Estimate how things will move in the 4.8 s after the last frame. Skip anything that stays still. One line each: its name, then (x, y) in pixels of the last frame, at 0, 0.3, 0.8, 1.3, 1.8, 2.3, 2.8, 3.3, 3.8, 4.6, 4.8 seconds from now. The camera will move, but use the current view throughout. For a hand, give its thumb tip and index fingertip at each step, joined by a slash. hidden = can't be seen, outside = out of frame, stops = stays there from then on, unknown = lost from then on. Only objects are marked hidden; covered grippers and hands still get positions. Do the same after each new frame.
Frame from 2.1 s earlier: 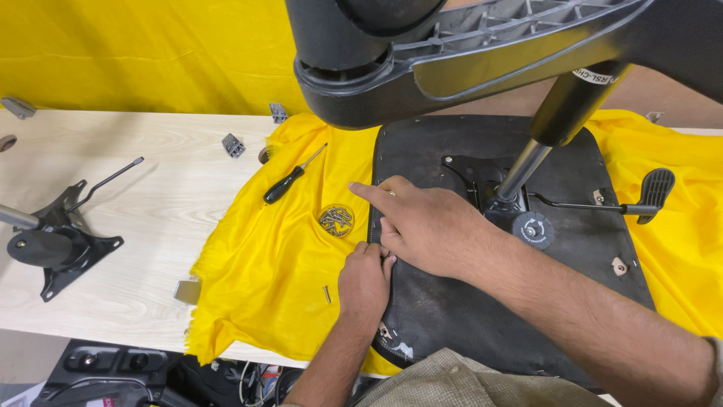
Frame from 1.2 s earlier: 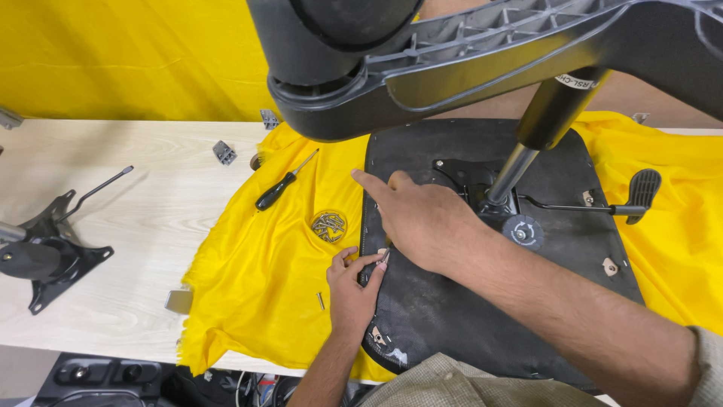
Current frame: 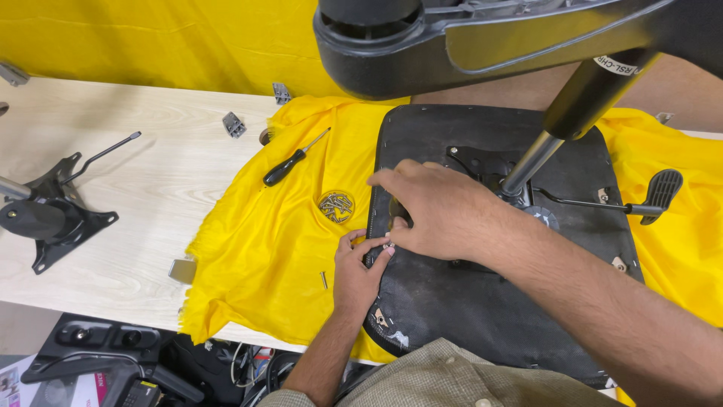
black and yellow handled screwdriver: (398, 214) (399, 219) (398, 213) (396, 210) (397, 212) (398, 209) (407, 213) (410, 212) (415, 207) (442, 214) (447, 224)
silver screw: (386, 246) (387, 245) (387, 245) (386, 244) (385, 245) (386, 246) (390, 243) (391, 241) (367, 246) (329, 253) (327, 254)
left hand: (392, 252)/(387, 241) (391, 252)/(386, 239) (391, 252)/(386, 239) (391, 251)/(386, 240) (392, 251)/(385, 241) (391, 252)/(386, 241) (391, 250)/(386, 240) (392, 250)/(385, 243) (395, 245)/(386, 239) (322, 245)/(317, 250) (318, 246)/(313, 251)
right hand: (385, 217)/(362, 168) (396, 201)/(391, 175) (395, 219)/(372, 171) (392, 222)/(359, 169) (392, 226)/(372, 173) (388, 216)/(393, 188) (398, 217)/(387, 190) (401, 217)/(390, 193) (408, 213)/(393, 186) (429, 214)/(425, 172) (433, 219)/(430, 187)

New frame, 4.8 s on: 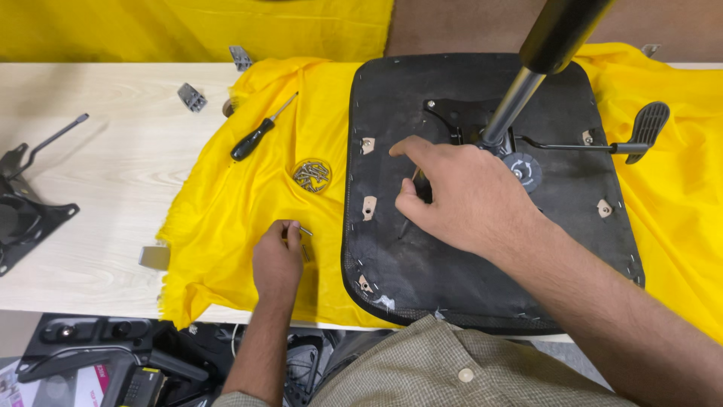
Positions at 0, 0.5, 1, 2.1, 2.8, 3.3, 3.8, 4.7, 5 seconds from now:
black and yellow handled screwdriver: (420, 190) (434, 216) (432, 222) hidden (374, 128) (380, 114) (392, 117) (371, 111) (381, 107)
silver screw: (305, 231) (309, 207) hidden (306, 236) stops
left hand: (296, 223)/(292, 229) (301, 199)/(300, 205) (320, 221)/(315, 222) (383, 180)/(364, 153) (385, 180)/(368, 153) (385, 178)/(367, 153) (384, 178)/(370, 153) (393, 177)/(371, 148) (391, 179)/(371, 150)
right hand: (405, 186)/(400, 152) (422, 210)/(421, 185) (423, 218)/(421, 193) (388, 118)/(393, 123) (389, 124)/(390, 122) (387, 102)/(393, 112) (395, 108)/(406, 93) (373, 103)/(390, 100) (406, 106)/(378, 68)

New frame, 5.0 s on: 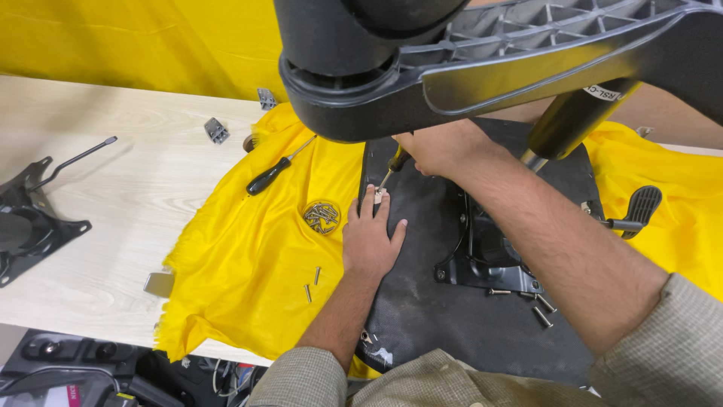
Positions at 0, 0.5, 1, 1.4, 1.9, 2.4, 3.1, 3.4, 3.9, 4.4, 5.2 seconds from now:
black and yellow handled screwdriver: (399, 159) (384, 175) (389, 168) (385, 167) (382, 169) (379, 170) (377, 155) (379, 165) (379, 170) (376, 178) (373, 169)
right hand: (422, 160)/(398, 124) (395, 167)/(386, 168) (391, 151)/(374, 122) (381, 145)/(377, 115) (335, 143)/(353, 113) (374, 132)/(377, 128) (377, 143)/(378, 136) (376, 128)/(375, 129) (376, 140)/(373, 131) (373, 138)/(369, 136) (363, 125)/(362, 119)

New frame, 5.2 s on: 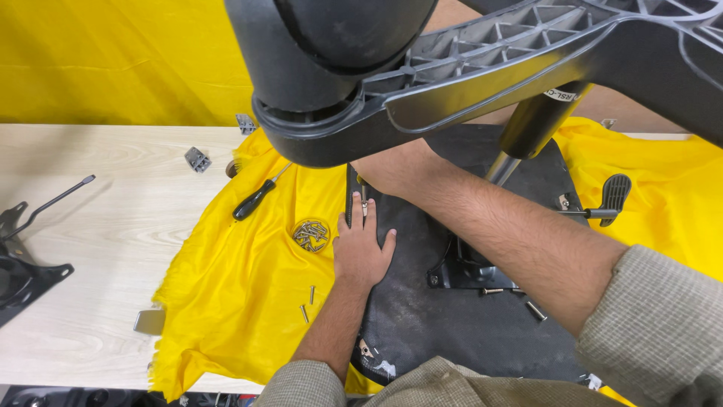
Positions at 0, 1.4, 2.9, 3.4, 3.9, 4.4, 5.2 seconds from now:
right hand: (349, 139)/(348, 133) (351, 142)/(352, 143) (357, 143)/(358, 136) (356, 139)/(360, 138) (364, 142)/(364, 136) (366, 135)/(365, 127) (342, 148)/(345, 144)

